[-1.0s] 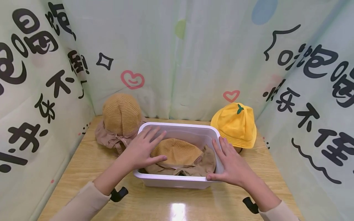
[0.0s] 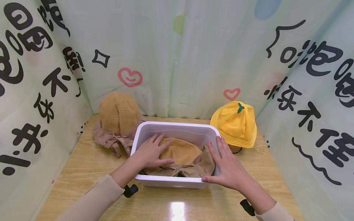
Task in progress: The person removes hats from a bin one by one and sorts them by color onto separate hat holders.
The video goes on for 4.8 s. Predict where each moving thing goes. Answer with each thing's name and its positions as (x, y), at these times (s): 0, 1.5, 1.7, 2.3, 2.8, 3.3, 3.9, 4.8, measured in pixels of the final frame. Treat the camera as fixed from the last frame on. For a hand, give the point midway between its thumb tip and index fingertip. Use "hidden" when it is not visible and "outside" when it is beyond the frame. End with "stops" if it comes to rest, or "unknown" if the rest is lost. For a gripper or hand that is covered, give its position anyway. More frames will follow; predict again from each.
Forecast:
tan woven hat with brown cloth brim: (179, 157) (178, 154) (178, 154) (178, 156) (179, 157) (179, 156) (170, 147) (138, 122)
left hand: (178, 149) (175, 143) (174, 138) (176, 143) (175, 144) (175, 143) (162, 130) (126, 104)

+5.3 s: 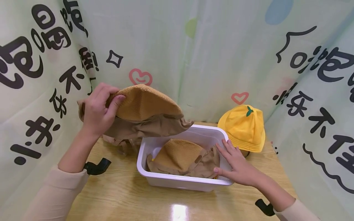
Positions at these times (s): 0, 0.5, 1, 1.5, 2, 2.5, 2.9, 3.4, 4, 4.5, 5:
tan woven hat with brown cloth brim: (140, 112) (142, 120) (153, 126) (151, 127) (158, 132) (163, 128) (161, 129) (159, 125) (143, 118) (135, 113) (130, 111)
left hand: (128, 96) (134, 98) (147, 102) (152, 95) (155, 96) (169, 113) (164, 110) (153, 102) (132, 91) (126, 89) (121, 86)
right hand: (218, 154) (203, 123) (174, 107) (167, 111) (172, 108) (177, 105) (173, 109) (179, 104) (172, 100) (166, 98) (161, 99)

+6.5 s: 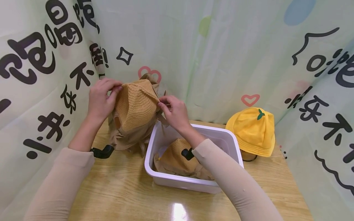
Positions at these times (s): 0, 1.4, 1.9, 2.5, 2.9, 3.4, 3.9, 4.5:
left hand: (128, 86) (129, 82) (144, 92) (147, 96) (147, 99) (148, 103) (148, 106) (149, 106)
right hand: (164, 103) (164, 97) (156, 91) (153, 92) (153, 94) (153, 98) (153, 100) (153, 102)

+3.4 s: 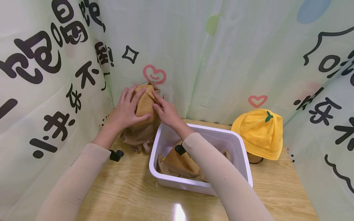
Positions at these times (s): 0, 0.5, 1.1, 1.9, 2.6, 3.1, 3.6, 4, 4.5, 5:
left hand: (153, 103) (153, 106) (154, 106) (154, 102) (152, 103) (151, 104) (147, 106) (147, 108) (148, 107) (149, 105)
right hand: (158, 98) (158, 100) (158, 102) (157, 92) (149, 94) (150, 95) (150, 103) (151, 105) (150, 106) (164, 107)

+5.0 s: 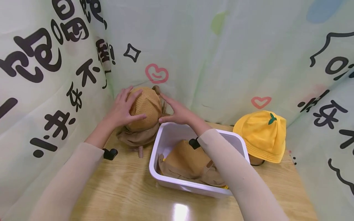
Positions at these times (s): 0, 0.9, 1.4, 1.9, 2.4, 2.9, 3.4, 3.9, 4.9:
left hand: (150, 104) (177, 136) (185, 142) (197, 144) (201, 146) (206, 150) (203, 156) (202, 161) (200, 161)
right hand: (165, 107) (207, 130) (229, 149) (233, 161) (234, 166) (232, 170) stops

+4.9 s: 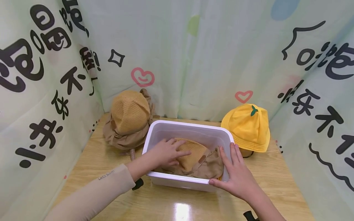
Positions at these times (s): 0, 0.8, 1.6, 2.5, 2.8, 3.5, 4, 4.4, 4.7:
tan woven hat with brown cloth brim: (189, 158) (189, 158) (191, 151) (188, 134) (186, 131) (179, 134) stops
left hand: (189, 157) (186, 155) (190, 141) (194, 130) (190, 125) (172, 119) (170, 115) (170, 116) (174, 116)
right hand: (219, 162) (219, 162) (222, 161) (222, 161) (222, 161) (216, 146) (196, 123) (187, 116) (182, 117)

